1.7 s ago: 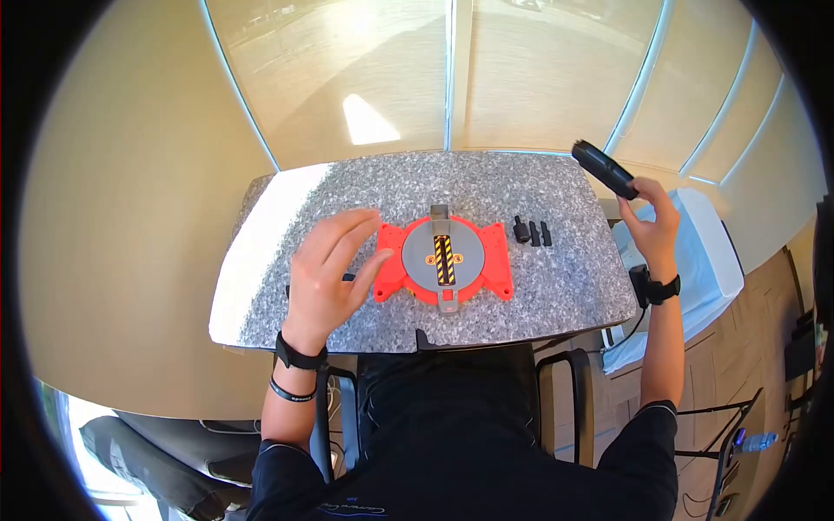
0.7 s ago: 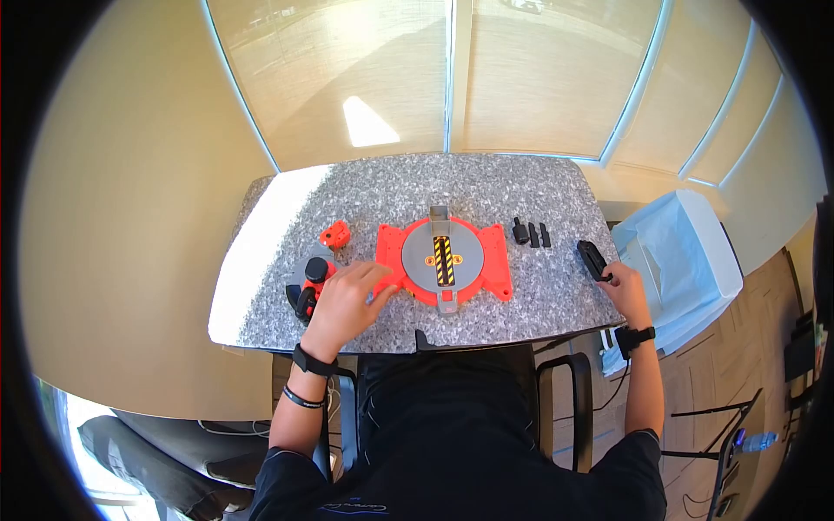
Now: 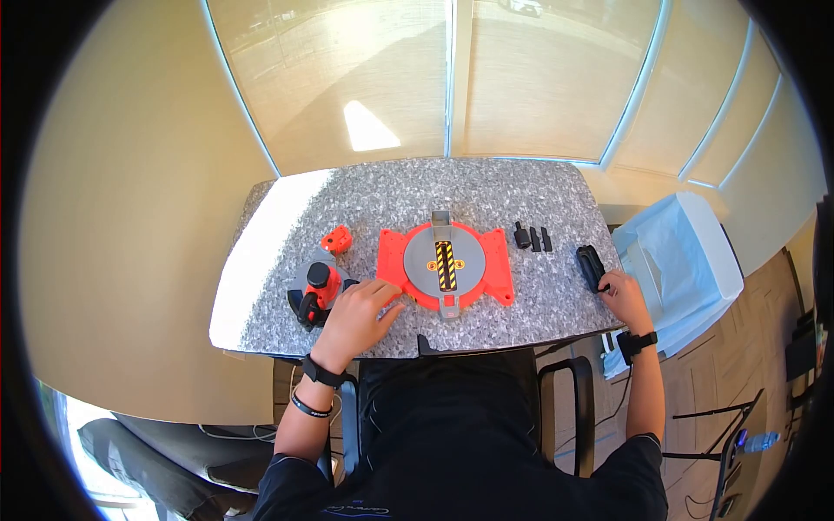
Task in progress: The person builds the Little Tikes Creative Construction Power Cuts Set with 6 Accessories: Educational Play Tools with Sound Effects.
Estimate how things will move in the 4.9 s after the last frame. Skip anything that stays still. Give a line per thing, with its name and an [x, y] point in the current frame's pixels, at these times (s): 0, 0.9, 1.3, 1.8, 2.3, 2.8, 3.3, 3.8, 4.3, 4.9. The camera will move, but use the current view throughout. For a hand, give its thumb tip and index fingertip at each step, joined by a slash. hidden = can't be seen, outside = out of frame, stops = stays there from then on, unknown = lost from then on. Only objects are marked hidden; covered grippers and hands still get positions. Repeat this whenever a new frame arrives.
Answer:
black threaded knob: [521, 236] [521, 236] [521, 236] [521, 236] [521, 236] [521, 236] [523, 237] [525, 237] [529, 237] [512, 271]
left hand: [400, 305]/[397, 291] [400, 307]/[397, 294] [406, 308]/[404, 295] [415, 310]/[412, 297] [432, 311]/[428, 295] [432, 313]/[428, 297] [424, 309]/[420, 293] [424, 305]/[422, 280] [425, 301]/[422, 264] [436, 305]/[430, 266]
right hand: [602, 293]/[604, 286] [585, 265]/[589, 253] [540, 259]/[543, 249] [508, 268]/[509, 257] [481, 274]/[482, 266] [477, 279]/[479, 274] [508, 250]/[509, 243] [529, 245]/[522, 228] [530, 246]/[526, 228] [520, 285]/[513, 257]

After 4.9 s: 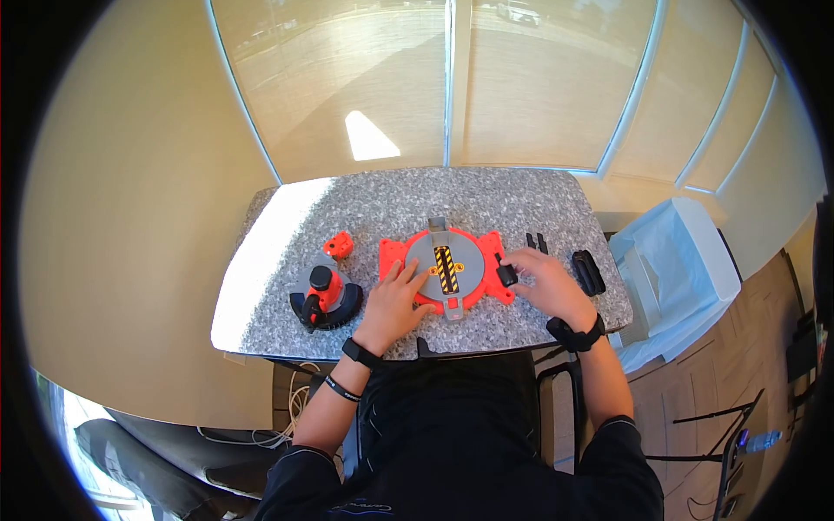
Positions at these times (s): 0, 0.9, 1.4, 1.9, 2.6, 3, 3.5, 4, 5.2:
black threaded knob: [506, 272] [479, 323] [473, 321] stops
right hand: [513, 286]/[506, 259] [491, 331]/[475, 313] [483, 331]/[471, 311] [469, 340]/[469, 312] [469, 327]/[474, 309] [468, 328]/[474, 307] [472, 321]/[477, 307] stops

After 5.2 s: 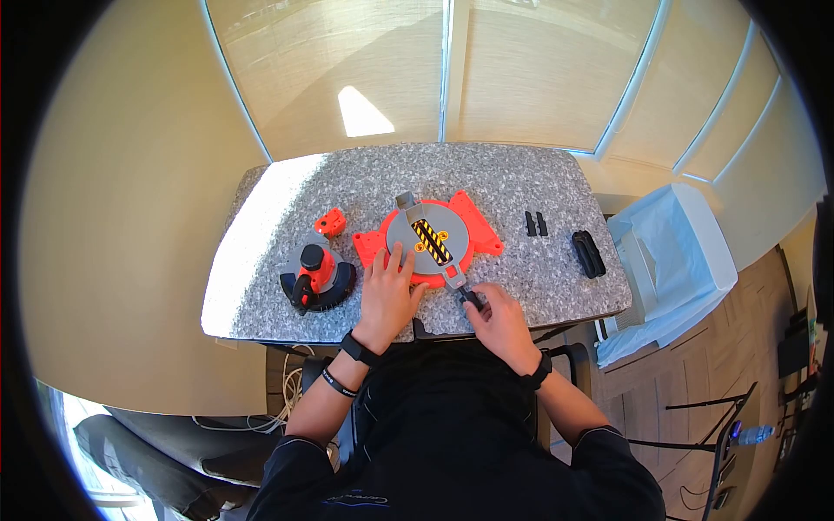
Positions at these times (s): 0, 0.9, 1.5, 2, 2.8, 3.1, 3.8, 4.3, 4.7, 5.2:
left hand: [421, 282]/[409, 249] [422, 282]/[409, 249] [422, 283]/[411, 249] [423, 284]/[409, 250] [423, 285]/[410, 250] [423, 284]/[410, 250] [423, 284]/[410, 250] [421, 286]/[410, 251] [431, 300]/[430, 265] [431, 303]/[431, 267]

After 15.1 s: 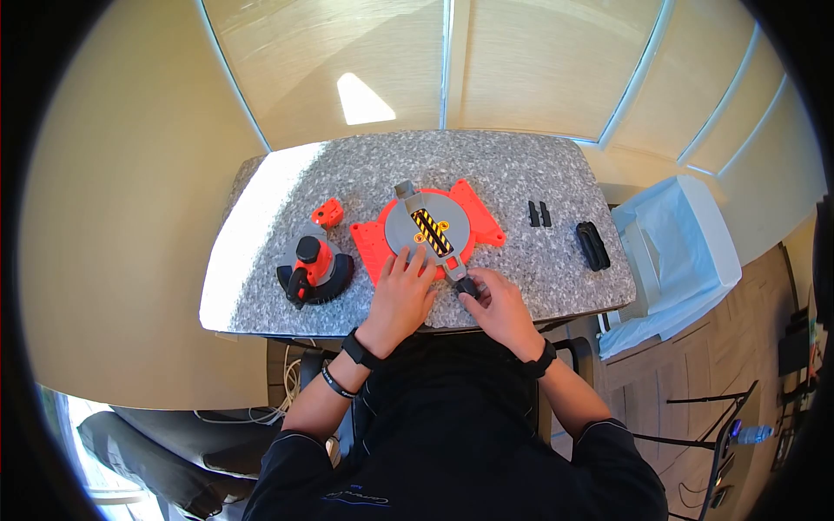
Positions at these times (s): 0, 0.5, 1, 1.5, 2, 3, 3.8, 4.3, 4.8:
black threaded knob: [467, 288] [469, 294] [470, 297] [470, 301] [470, 303] [452, 322] stops
right hand: [463, 294]/[470, 270] [461, 297]/[471, 273] [464, 294]/[474, 276] [463, 293]/[474, 279] [465, 292]/[473, 281] [500, 242]/[494, 210] [505, 261]/[499, 243] [503, 260]/[501, 245] [538, 217]/[542, 208]

